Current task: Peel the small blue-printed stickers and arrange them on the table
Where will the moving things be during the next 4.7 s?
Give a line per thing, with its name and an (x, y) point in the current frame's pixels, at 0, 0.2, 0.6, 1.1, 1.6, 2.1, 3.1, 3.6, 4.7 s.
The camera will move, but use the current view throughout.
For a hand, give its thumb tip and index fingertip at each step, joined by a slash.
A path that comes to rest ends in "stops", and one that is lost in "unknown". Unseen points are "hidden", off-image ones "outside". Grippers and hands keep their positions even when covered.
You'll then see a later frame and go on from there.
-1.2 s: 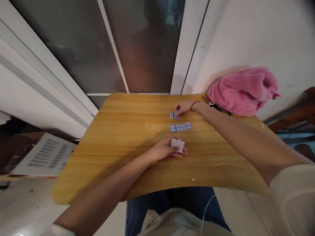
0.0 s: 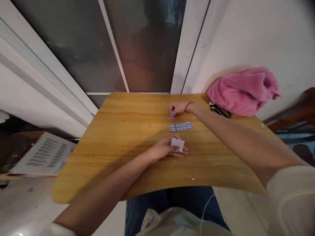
stack of white-backed sticker pieces: (177, 144) (176, 143) (168, 131) (173, 142) stops
blue-printed sticker piece: (172, 113) (172, 113) (182, 134) (183, 139) stops
left hand: (184, 148)/(182, 142) (181, 146)/(181, 142) (172, 133)/(176, 132) (175, 143)/(175, 143) (172, 144)/(173, 144) (173, 144)/(173, 143) (174, 142)/(172, 140) (176, 142)/(172, 144) (176, 142)/(174, 141)
right hand: (171, 119)/(171, 116) (170, 116)/(169, 111) (183, 135)/(184, 133) (181, 142)/(182, 141) (186, 142)/(184, 140) (185, 141)/(184, 140) (185, 141)/(182, 135) (182, 139)/(182, 137) (182, 142)/(181, 140)

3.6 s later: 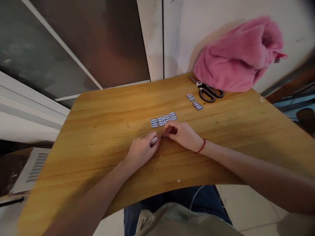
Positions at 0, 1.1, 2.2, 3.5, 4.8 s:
stack of white-backed sticker pieces: (154, 140) (154, 140) (149, 139) (152, 140) (145, 133)
blue-printed sticker piece: (163, 136) (164, 136) (161, 137) (183, 98) (180, 102)
left hand: (158, 140)/(156, 142) (159, 140)/(158, 138) (154, 140)/(154, 140) (160, 141)/(162, 140) (146, 132)/(152, 128)
right hand: (164, 136)/(164, 134) (166, 139)/(163, 137) (168, 136)/(168, 136) (179, 90)/(184, 92) (160, 123)/(160, 126)

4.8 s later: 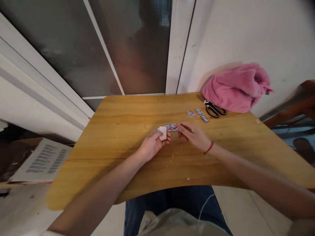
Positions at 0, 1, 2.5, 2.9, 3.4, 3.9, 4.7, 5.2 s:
stack of white-backed sticker pieces: (162, 133) (161, 133) (148, 125) (151, 125) stops
blue-printed sticker piece: (174, 129) (174, 133) (187, 123) (181, 127) (176, 127) (175, 128) (173, 126) (172, 126)
left hand: (164, 132)/(169, 129) (168, 133)/(169, 135) (156, 123)/(152, 126) (157, 124)/(154, 126) (158, 124)/(155, 127) (158, 124)/(155, 127) (158, 125)/(155, 124) (158, 125)/(155, 123)
right hand: (176, 126)/(174, 129) (179, 137)/(176, 136) (185, 124)/(186, 122) (179, 127)/(177, 123) (176, 127)/(178, 125) (175, 129)/(174, 126) (172, 130)/(171, 125) (171, 132)/(173, 127)

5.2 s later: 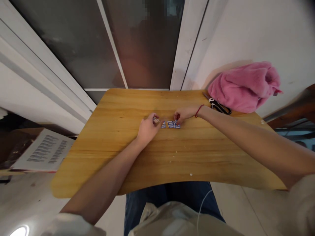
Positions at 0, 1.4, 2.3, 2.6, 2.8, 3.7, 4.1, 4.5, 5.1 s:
stack of white-backed sticker pieces: (156, 121) (157, 121) (157, 121) (157, 121) (157, 121) (154, 120) (154, 120) (154, 120) (164, 128)
blue-printed sticker piece: (176, 123) (171, 123) (170, 123) (169, 124) (169, 125) (166, 122) (165, 122) (165, 123) (170, 127)
left hand: (163, 121)/(159, 119) (164, 121)/(160, 119) (164, 121)/(161, 120) (163, 121)/(160, 120) (164, 121)/(161, 120) (160, 118)/(158, 120) (161, 118)/(158, 120) (161, 118)/(158, 120) (170, 129)/(169, 128)
right hand: (175, 129)/(177, 124) (171, 125)/(169, 121) (169, 125)/(169, 123) (167, 129)/(167, 124) (168, 128)/(168, 123) (165, 124)/(166, 121) (166, 123)/(167, 122) (166, 124)/(165, 121) (172, 128)/(173, 128)

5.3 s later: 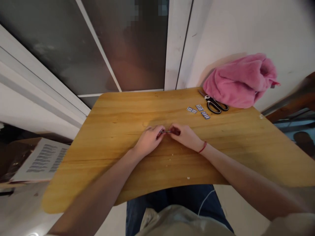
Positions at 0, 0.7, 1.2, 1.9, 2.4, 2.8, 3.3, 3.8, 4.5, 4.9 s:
stack of white-backed sticker pieces: (160, 132) (160, 132) (160, 130) (158, 130) (158, 129) (159, 130) (159, 130) (159, 130) (151, 123) (159, 129)
blue-printed sticker piece: (167, 132) (168, 130) (168, 130) (168, 131) (187, 115) (192, 116) (198, 118) stops
left hand: (164, 133)/(165, 133) (164, 134)/(165, 132) (164, 133)/(164, 131) (164, 132)/(163, 133) (167, 131)/(164, 133) (167, 131)/(164, 134) (168, 131)/(164, 133) (168, 131)/(164, 134) (153, 123)/(158, 119) (164, 128)/(167, 124)
right hand: (169, 134)/(170, 134) (169, 134)/(168, 131) (169, 133)/(167, 131) (169, 131)/(167, 132) (187, 112)/(185, 114) unknown

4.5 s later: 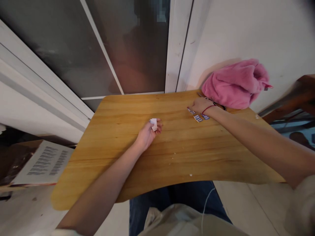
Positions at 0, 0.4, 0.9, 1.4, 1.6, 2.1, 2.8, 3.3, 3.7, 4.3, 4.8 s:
stack of white-backed sticker pieces: (154, 124) (162, 129) (160, 132) (159, 128) (162, 132) (163, 132) (157, 125) (161, 131) (148, 121) hidden hidden
blue-printed sticker piece: hidden hidden (169, 129) (168, 131) (171, 131) (168, 131) (165, 127) (162, 127) stops
blue-printed sticker piece: hidden hidden hidden hidden hidden hidden hidden (170, 132) (166, 127) stops
left hand: (155, 124)/(160, 120) (167, 128)/(169, 124) (166, 128)/(168, 128) (164, 128)/(166, 130) (170, 130)/(169, 135) (171, 132)/(164, 137) (161, 124)/(155, 130) (168, 129)/(165, 135) (153, 120)/(156, 117) (157, 134)/(163, 130) (158, 133)/(165, 128)

